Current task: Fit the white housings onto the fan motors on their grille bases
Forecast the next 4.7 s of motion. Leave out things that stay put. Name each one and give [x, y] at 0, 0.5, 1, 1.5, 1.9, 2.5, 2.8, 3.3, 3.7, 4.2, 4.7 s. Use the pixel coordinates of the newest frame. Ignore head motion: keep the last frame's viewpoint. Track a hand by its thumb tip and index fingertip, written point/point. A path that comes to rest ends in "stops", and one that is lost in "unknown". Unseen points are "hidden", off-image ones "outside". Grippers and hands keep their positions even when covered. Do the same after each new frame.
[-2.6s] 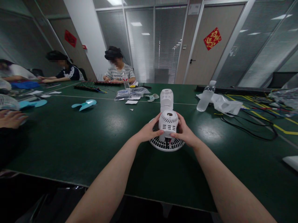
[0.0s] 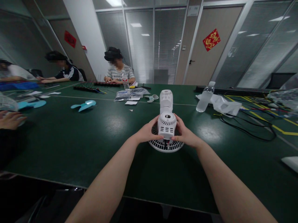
white vented motor housing: [167, 125] [167, 125] [167, 124] [167, 125] [167, 126] [167, 125] [166, 124] [165, 125] [162, 122] [143, 129] [69, 130]
fan motor on round white grille base: [166, 143] [166, 143] [166, 143] [166, 143] [166, 143] [166, 143] [164, 137] [165, 139] [166, 138] [146, 147] [86, 140]
left hand: [163, 137]/[162, 114] [163, 139]/[162, 116] [165, 139]/[162, 117] [163, 135]/[159, 116] [146, 113]/[148, 110] [173, 138]/[158, 122] [172, 137]/[157, 119] [168, 138]/[154, 121] [165, 134]/[152, 117] [143, 142]/[132, 124] [81, 137]/[53, 134]
right hand: [171, 139]/[173, 113] [169, 137]/[173, 113] [168, 135]/[173, 112] [168, 136]/[174, 112] [189, 115]/[186, 111] [182, 123]/[180, 121] [180, 125]/[180, 124] [182, 125]/[181, 126] [186, 123]/[185, 127] stops

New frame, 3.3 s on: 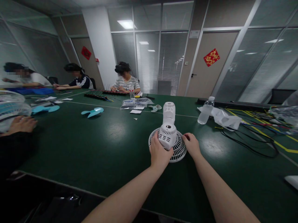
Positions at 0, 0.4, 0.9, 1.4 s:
white vented motor housing: [168, 136] [165, 132] [147, 138] [82, 135]
fan motor on round white grille base: [168, 148] [169, 147] [152, 154] [95, 145]
left hand: [170, 148]/[157, 130] [167, 144]/[155, 126] [147, 150]/[137, 132] [91, 142]/[68, 138]

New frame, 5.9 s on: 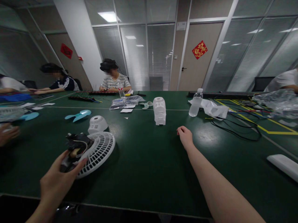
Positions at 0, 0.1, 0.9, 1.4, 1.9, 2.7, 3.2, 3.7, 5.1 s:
fan motor on round white grille base: hidden [101, 150] [156, 147] [161, 147] stops
white vented motor housing: [159, 104] [159, 104] [159, 104] [159, 104] [160, 104] [156, 101] [154, 95] [160, 129] [161, 131]
right hand: [178, 128]/[177, 131] [177, 128]/[176, 131] [169, 132]/[169, 133] [170, 131]/[169, 130] [170, 131]/[169, 131] [171, 131]/[169, 131] [170, 131]/[169, 131] [170, 131]/[169, 132] [165, 144]/[167, 118]

